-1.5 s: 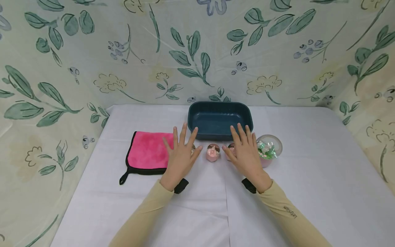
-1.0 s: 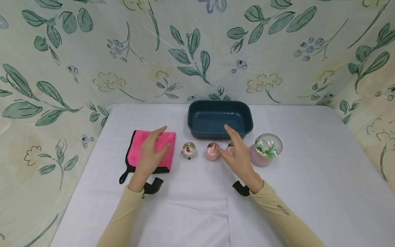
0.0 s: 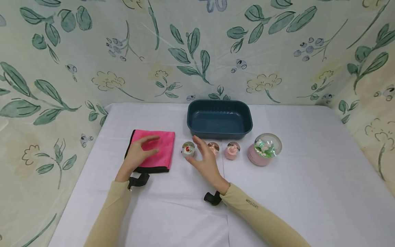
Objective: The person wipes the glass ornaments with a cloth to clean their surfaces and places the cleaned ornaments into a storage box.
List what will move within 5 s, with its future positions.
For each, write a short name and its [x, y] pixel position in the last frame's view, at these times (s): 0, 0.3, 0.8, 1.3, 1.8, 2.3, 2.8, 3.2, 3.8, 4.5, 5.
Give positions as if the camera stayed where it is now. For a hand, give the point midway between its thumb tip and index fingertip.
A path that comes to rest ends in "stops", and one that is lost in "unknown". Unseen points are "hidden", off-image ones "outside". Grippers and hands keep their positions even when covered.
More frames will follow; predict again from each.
pink cloth with black trim: [151, 150] [151, 150] [151, 150] [151, 151] [156, 153] [175, 149] [192, 148] [198, 150] [201, 148] [204, 148] [205, 152]
small Santa snow globe with white base: [188, 150] [188, 150] [188, 150] [188, 152] [189, 153] [209, 141] [216, 141] [216, 143] [218, 142] [217, 144] [219, 147]
left hand: [161, 144] [164, 146] [166, 148] [167, 150] [166, 147] [175, 139] [190, 139] [198, 141] [214, 141] [215, 144] [218, 150]
right hand: [193, 147] [191, 147] [190, 149] [189, 154] [189, 154] [211, 142] [219, 141] [220, 144] [223, 143] [224, 148] [225, 148]

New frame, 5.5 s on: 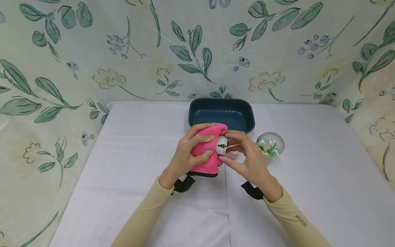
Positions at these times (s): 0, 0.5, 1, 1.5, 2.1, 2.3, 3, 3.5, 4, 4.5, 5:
pink cloth with black trim: [206, 149] [212, 152] [210, 154] [208, 152] [211, 155] [207, 152] [206, 152] [210, 156] [207, 154] [210, 156] [207, 154]
small Santa snow globe with white base: [220, 145] [225, 149] [223, 149] [221, 147] [224, 152] [221, 148] [220, 147] [223, 155] [221, 150] [224, 154] [221, 152]
left hand: [218, 147] [223, 152] [221, 151] [219, 148] [221, 153] [218, 149] [217, 148] [222, 155] [218, 150] [222, 154] [218, 152]
right hand: [225, 147] [231, 146] [232, 151] [229, 148] [230, 148] [227, 149] [227, 148] [230, 148] [227, 151] [230, 148] [226, 154]

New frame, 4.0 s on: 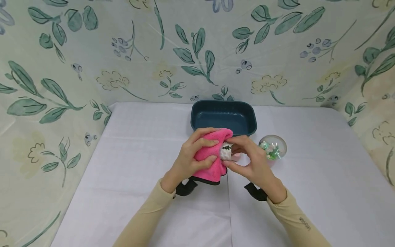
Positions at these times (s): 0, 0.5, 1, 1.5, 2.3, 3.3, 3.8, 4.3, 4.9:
pink cloth with black trim: [210, 155] [213, 157] [210, 156] [209, 153] [200, 148] [204, 153] [210, 156] [216, 158] [213, 158]
small Santa snow globe with white base: [224, 151] [227, 155] [224, 153] [227, 154] [236, 144] [236, 145] [228, 156] [232, 156] [229, 155]
left hand: [220, 151] [224, 155] [220, 153] [223, 154] [208, 145] [213, 146] [220, 148] [227, 158] [226, 159]
right hand: [230, 153] [233, 149] [228, 156] [233, 153] [239, 143] [241, 143] [229, 161] [236, 151] [234, 152]

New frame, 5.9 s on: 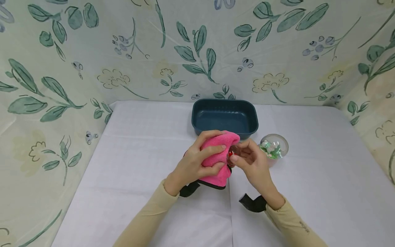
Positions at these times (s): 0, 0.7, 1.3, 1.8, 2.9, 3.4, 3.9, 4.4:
pink cloth with black trim: [216, 158] [213, 158] [209, 155] [214, 156] [214, 157] [213, 156] [211, 154] [205, 154]
small Santa snow globe with white base: [231, 156] [229, 155] [225, 151] [229, 152] [229, 153] [229, 154] [226, 150] [225, 151]
left hand: [227, 159] [224, 154] [218, 149] [225, 155] [225, 154] [225, 155] [221, 152] [215, 151]

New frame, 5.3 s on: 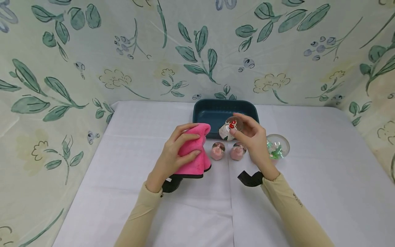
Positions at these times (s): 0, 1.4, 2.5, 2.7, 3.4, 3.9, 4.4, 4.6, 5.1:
small Santa snow globe with white base: [230, 128] [210, 105] [204, 110] stops
right hand: [236, 122] [213, 98] [207, 105] [207, 106] [208, 107] [212, 99] [219, 93] [223, 93] [235, 103]

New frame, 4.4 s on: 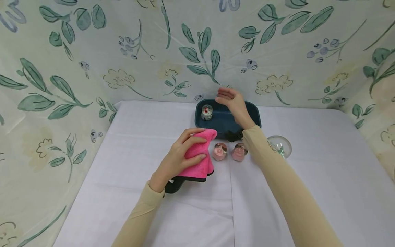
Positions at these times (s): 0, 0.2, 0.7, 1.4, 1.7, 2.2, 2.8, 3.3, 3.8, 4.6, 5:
pink cloth with black trim: [196, 154] [196, 154] [196, 153] [196, 153] [196, 154] [196, 154] [197, 154] [196, 152] [196, 151] [214, 153] [216, 153]
small snow globe with pink base: [220, 152] [220, 152] [220, 152] [220, 152] [220, 152] [220, 151] [219, 153] [227, 141] [232, 136] [228, 148] [230, 147]
left hand: [209, 150] [209, 149] [208, 149] [208, 148] [208, 150] [209, 150] [209, 149] [208, 147] [207, 144] [227, 149] [230, 152]
right hand: [221, 93] [226, 93] [237, 103] [231, 138] [224, 144] [220, 149] [221, 153] [230, 143] [241, 137] [233, 150] [234, 148]

